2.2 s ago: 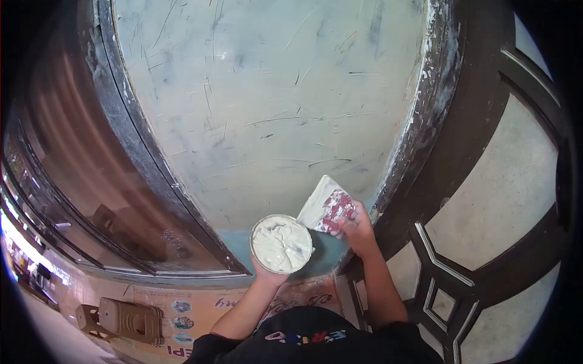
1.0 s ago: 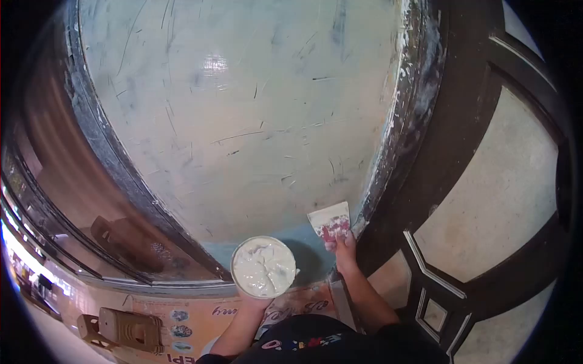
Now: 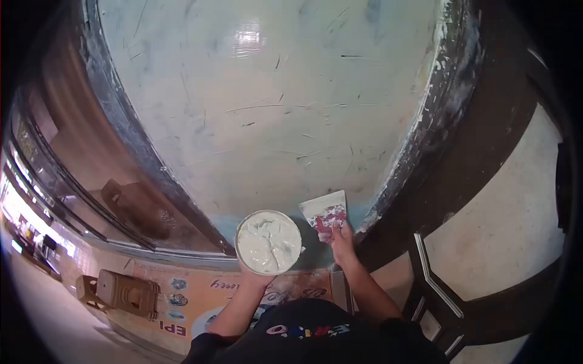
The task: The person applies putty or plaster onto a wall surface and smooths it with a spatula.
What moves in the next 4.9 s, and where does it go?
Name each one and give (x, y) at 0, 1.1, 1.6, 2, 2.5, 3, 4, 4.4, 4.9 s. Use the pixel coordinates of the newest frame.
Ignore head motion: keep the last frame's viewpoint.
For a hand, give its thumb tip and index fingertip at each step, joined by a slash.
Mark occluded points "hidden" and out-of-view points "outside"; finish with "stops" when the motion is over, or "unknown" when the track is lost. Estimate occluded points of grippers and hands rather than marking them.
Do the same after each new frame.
round tub of white putty: (269, 243) (245, 251) (251, 255) (248, 259) (244, 263) (260, 263) (281, 268) (282, 268) (276, 265)
red putty spatula: (326, 212) (328, 209) (322, 232) (327, 206) (330, 210) (339, 215) (337, 226) (329, 214) (343, 231)
left hand: (241, 234)/(265, 219) (222, 239)/(242, 228) (231, 240)/(253, 231) unknown
right hand: (333, 220)/(328, 215) (339, 221)/(333, 225) (338, 229)/(338, 215) (334, 214)/(335, 204) (338, 214)/(336, 211) (346, 223)/(342, 223) (344, 232)/(340, 237) (336, 219)/(334, 226) (346, 233)/(342, 229)

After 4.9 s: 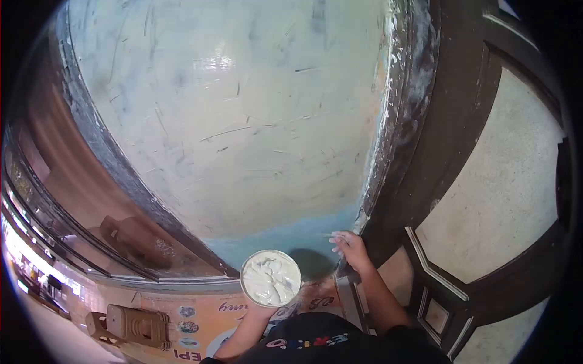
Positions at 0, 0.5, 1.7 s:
round tub of white putty: (271, 278) (241, 278) (200, 268)
red putty spatula: (333, 237) (289, 225) (112, 33)
left hand: (248, 274)/(268, 260) (219, 269)/(239, 256) (181, 265)/(192, 251)
right hand: (336, 238)/(332, 235) (300, 232)/(302, 205) (104, 11)/(115, 1)

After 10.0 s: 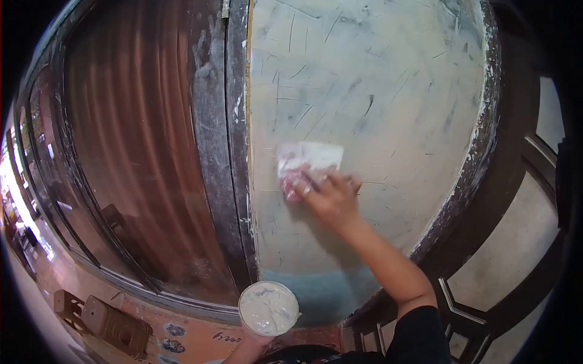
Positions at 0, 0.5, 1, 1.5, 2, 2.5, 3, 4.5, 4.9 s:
round tub of white putty: (269, 308) (256, 306) (256, 305) (254, 311) (258, 312) (279, 313) (288, 315) (310, 306) (310, 309)
red putty spatula: (306, 168) (299, 183) (286, 195) (286, 226) (320, 235) (336, 231) (370, 198) (447, 97) (371, 207)
left hand: (245, 302)/(267, 291) (235, 299)/(256, 288) (234, 297)/(255, 287) (234, 302)/(254, 293) (236, 303)/(257, 294) (259, 305)/(280, 297) (265, 308)/(288, 296) (285, 300)/(306, 286) (286, 303)/(308, 288)
right hand: (309, 198)/(300, 188) (299, 209)/(292, 202) (305, 204)/(306, 194) (303, 232)/(300, 224) (336, 244)/(338, 235) (352, 239)/(355, 225) (388, 199)/(390, 188) (455, 122)/(452, 110) (381, 221)/(378, 217)

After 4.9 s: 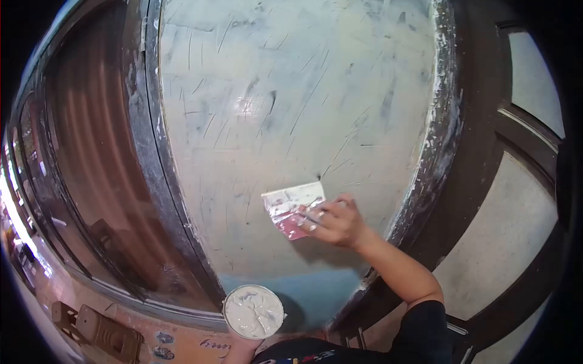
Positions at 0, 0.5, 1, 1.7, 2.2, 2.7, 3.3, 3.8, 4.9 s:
round tub of white putty: (253, 312) (244, 316) (242, 318) (239, 325) (249, 327) (269, 326) (284, 327) (295, 320) (288, 318)
red putty spatula: (293, 208) (281, 237) (291, 255) (294, 255) (334, 227) (327, 224) (358, 251) (371, 255) (355, 257)
left hand: (228, 304)/(251, 292) (222, 307)/(241, 295) (220, 309)/(243, 299) (216, 317)/(238, 307) (228, 319)/(249, 309) (248, 321)/(267, 309) (259, 325)/(278, 309) (274, 313)/(293, 302) (265, 311)/(286, 299)
right hand: (307, 223)/(300, 219) (301, 245)/(290, 244) (304, 271)/(298, 265) (309, 266)/(311, 261) (342, 232)/(344, 225) (341, 234)/(343, 228) (364, 259)/(364, 256) (379, 259)/(375, 258) (362, 265)/(360, 264)

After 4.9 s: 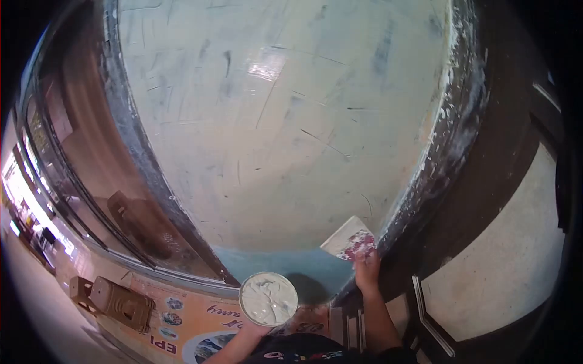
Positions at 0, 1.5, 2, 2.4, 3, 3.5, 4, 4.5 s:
round tub of white putty: (268, 299) (213, 269) (218, 275) (216, 279) (219, 282) (221, 285) (226, 285) (230, 284)
red putty spatula: (351, 241) outside (217, 108) outside outside (266, 16) (270, 47) (273, 79)
left hand: (246, 289)/(268, 279) (195, 257)/(215, 249) (198, 265)/(219, 255) (195, 269)/(216, 259) unknown
right hand: (357, 251)/(356, 250) outside (240, 106)/(239, 94) (311, 15)/outside outside (303, 40)/(282, 31) (321, 59)/(295, 47) (300, 109)/(286, 95)

